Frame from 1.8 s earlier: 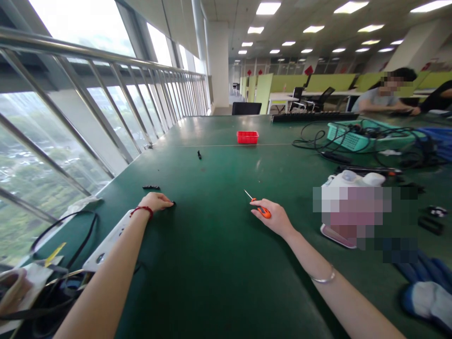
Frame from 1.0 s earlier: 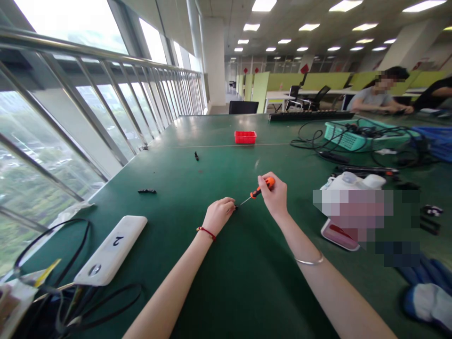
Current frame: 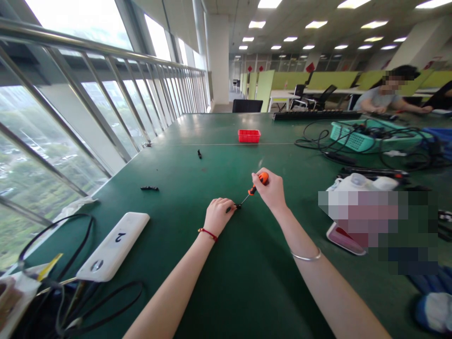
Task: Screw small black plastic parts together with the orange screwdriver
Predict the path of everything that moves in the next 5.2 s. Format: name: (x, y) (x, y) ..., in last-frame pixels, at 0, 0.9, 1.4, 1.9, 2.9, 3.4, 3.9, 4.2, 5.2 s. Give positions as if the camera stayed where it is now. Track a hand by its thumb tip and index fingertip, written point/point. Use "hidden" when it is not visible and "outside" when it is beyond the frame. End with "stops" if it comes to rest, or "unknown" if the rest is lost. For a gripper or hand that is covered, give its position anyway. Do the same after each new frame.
right hand: (254, 175)/(258, 184) (253, 180)/(253, 179) (251, 178)/(255, 181) (252, 175)/(255, 180) (254, 174)/(258, 181) (253, 179)/(254, 175) (252, 176)/(255, 182) (250, 177)/(254, 182) (245, 177)/(249, 185)

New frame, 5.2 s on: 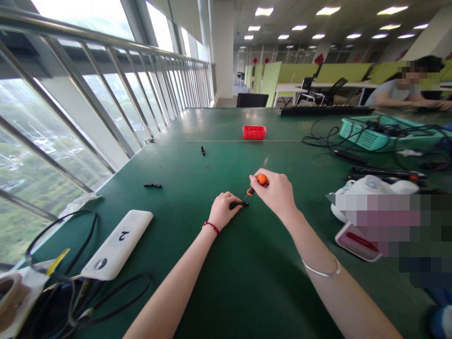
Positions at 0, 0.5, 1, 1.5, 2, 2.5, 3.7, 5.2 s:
orange and black screwdriver: (254, 188) (253, 189) (253, 188) (252, 190) (252, 191) (246, 181) (246, 184) (247, 185)
right hand: (252, 177)/(255, 186) (252, 180)/(254, 186) (252, 179)/(254, 186) (251, 181)/(254, 186) (252, 183)/(254, 185) (241, 179)/(244, 172) (240, 180)/(244, 178) (241, 180)/(247, 180)

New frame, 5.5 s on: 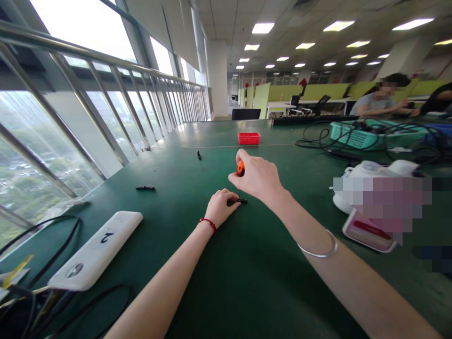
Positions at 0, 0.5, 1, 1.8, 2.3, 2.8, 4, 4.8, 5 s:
orange and black screwdriver: (240, 174) (241, 176) (320, 213) (260, 189) (255, 198) stops
small black plastic part: (238, 201) (238, 200) (239, 200) (240, 199) (248, 200) (248, 204) stops
left hand: (238, 203)/(239, 202) (238, 204)/(239, 202) (240, 203)/(240, 201) (240, 203)/(241, 201) (246, 205)/(248, 202) (248, 206)/(250, 206) stops
right hand: (233, 171)/(238, 167) (232, 171)/(239, 172) (317, 223)/(313, 213) (263, 198)/(257, 194) (254, 205)/(255, 201) (253, 207)/(253, 205) stops

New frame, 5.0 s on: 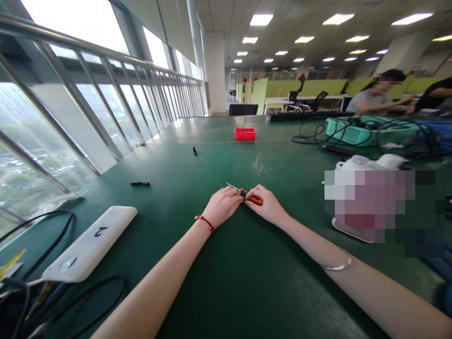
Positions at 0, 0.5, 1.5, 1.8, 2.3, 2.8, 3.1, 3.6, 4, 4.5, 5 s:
orange and black screwdriver: (247, 195) (247, 196) (247, 196) (247, 194) (266, 182) (266, 183) (265, 184) (265, 186) stops
right hand: (247, 202)/(247, 202) (246, 203)/(245, 202) (246, 203)/(245, 202) (247, 204)/(245, 200) (267, 174)/(271, 179) (266, 176)/(270, 180) (266, 176)/(270, 181) (263, 176)/(267, 185) (262, 176)/(264, 177) (262, 179)/(262, 178) (261, 182)/(263, 185)

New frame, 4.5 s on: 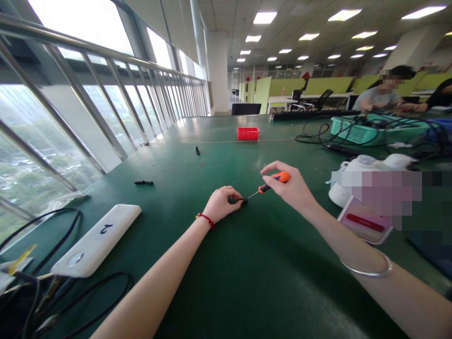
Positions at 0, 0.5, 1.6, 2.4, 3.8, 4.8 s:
orange and black screwdriver: (268, 186) (266, 187) (252, 190) (259, 187) (241, 206) (250, 196)
small black plastic part: (239, 201) (239, 200) (243, 198) (235, 201) (162, 208) (243, 203)
left hand: (240, 202)/(242, 202) (240, 202)/(241, 202) (243, 201)/(244, 200) (235, 205)/(235, 205) (164, 208)/(157, 211) (245, 207)/(245, 208)
right hand: (264, 179)/(264, 178) (263, 182)/(266, 185) (249, 200)/(246, 198) (258, 191)/(252, 194) (241, 219)/(237, 214) (249, 206)/(245, 204)

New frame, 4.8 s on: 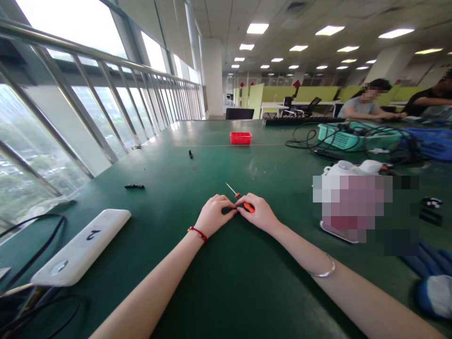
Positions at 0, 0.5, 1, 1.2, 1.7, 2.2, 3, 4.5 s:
orange and black screwdriver: (241, 200) (240, 200) (240, 199) (240, 199) (258, 169) (252, 181) (251, 184) (246, 188)
right hand: (240, 209)/(236, 208) (240, 208)/(236, 208) (239, 206)/(236, 207) (239, 207)/(236, 208) (258, 175)/(257, 167) (246, 170)/(252, 180) (247, 172)/(250, 182) (238, 172)/(246, 179)

